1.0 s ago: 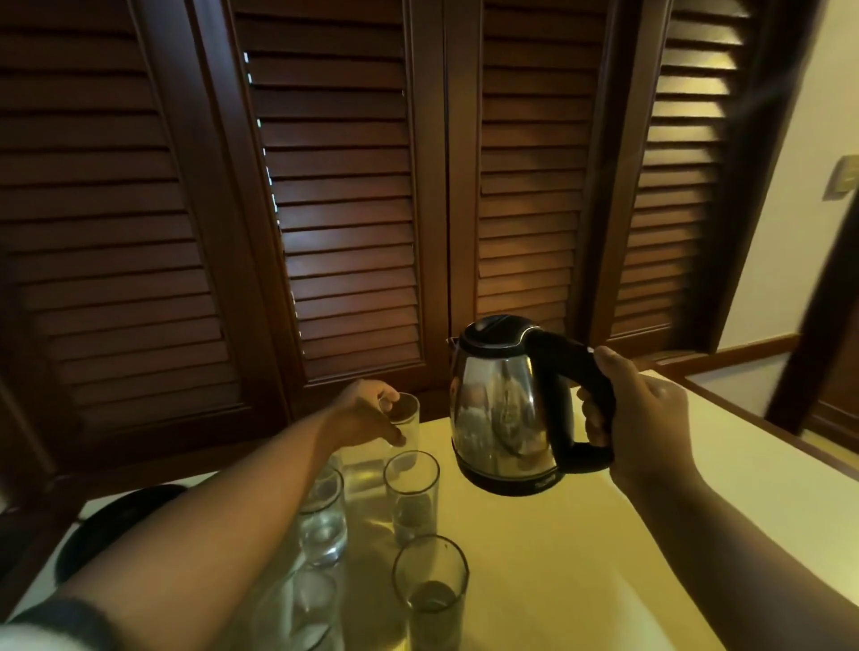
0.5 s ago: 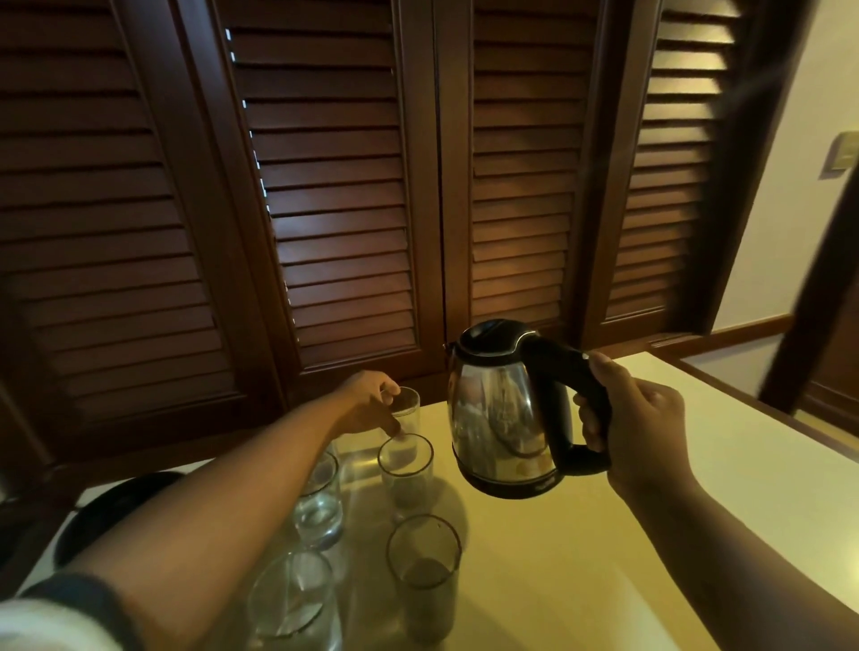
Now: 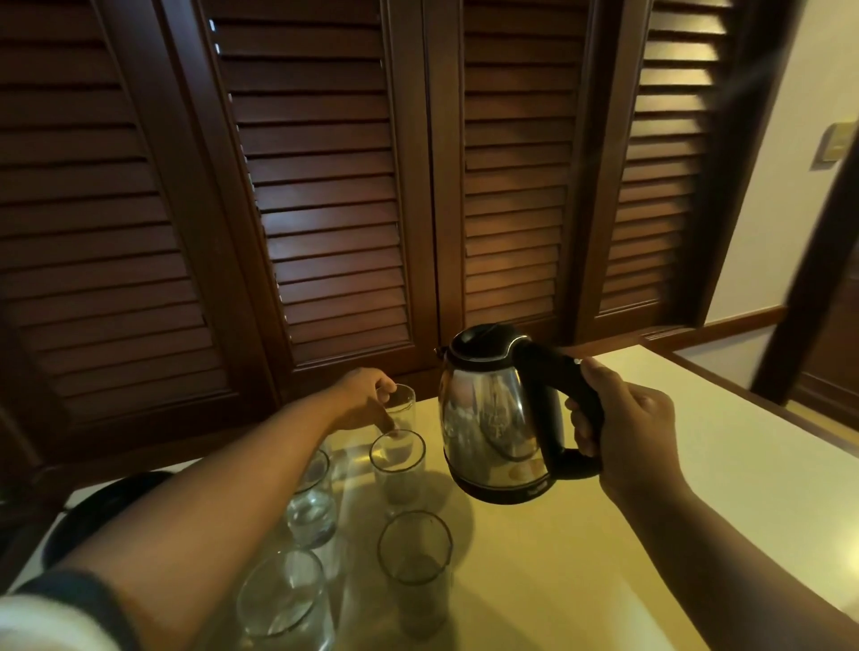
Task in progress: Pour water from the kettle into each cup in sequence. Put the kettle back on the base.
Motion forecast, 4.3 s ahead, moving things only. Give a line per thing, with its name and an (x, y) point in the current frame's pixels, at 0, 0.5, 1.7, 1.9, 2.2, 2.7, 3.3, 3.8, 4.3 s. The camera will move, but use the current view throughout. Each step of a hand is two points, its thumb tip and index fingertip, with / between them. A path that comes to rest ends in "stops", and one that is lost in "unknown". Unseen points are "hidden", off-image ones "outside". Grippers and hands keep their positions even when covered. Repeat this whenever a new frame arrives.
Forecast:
steel kettle with black handle: (497, 413) (499, 423) (497, 391) (508, 393) (520, 384) (527, 374) (474, 340) (353, 361) (152, 417)
left hand: (392, 428)/(393, 391) (391, 434)/(390, 391) (468, 382)/(473, 359) (481, 390)/(482, 361) (502, 382)/(483, 350) (505, 373)/(483, 345) (448, 333)/(431, 298) (312, 350)/(295, 311) (84, 409)/(85, 363)
right hand: (585, 363)/(564, 400) (584, 372)/(564, 407) (604, 335)/(580, 368) (613, 324)/(585, 361) (617, 314)/(609, 359) (622, 289)/(591, 310) (579, 258)/(549, 292) (453, 255)/(429, 300) (273, 301)/(261, 338)

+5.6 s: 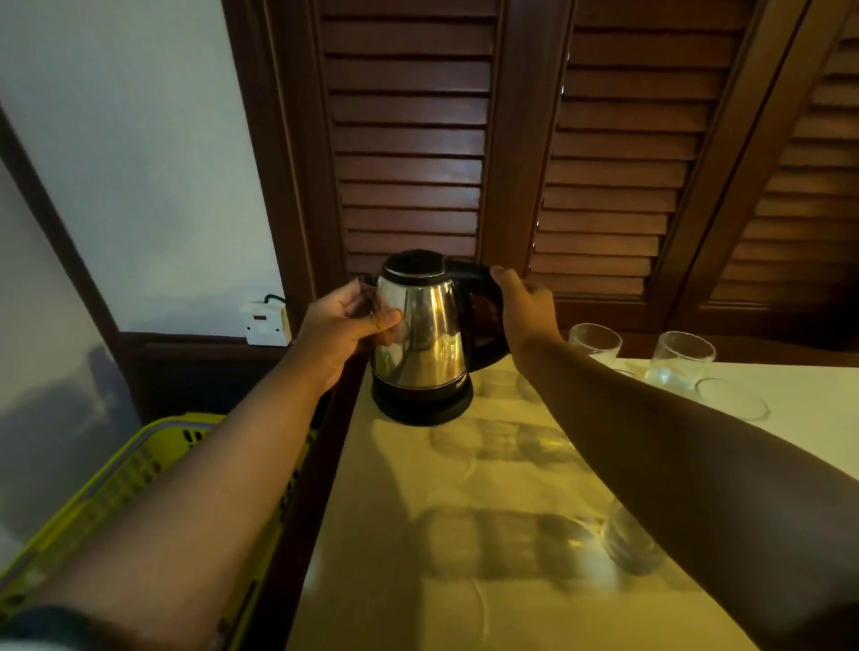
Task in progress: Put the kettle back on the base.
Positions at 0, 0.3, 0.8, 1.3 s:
right hand: (493, 272)/(489, 291) (495, 276)/(491, 295) (505, 288)/(501, 307) (499, 286)/(488, 308)

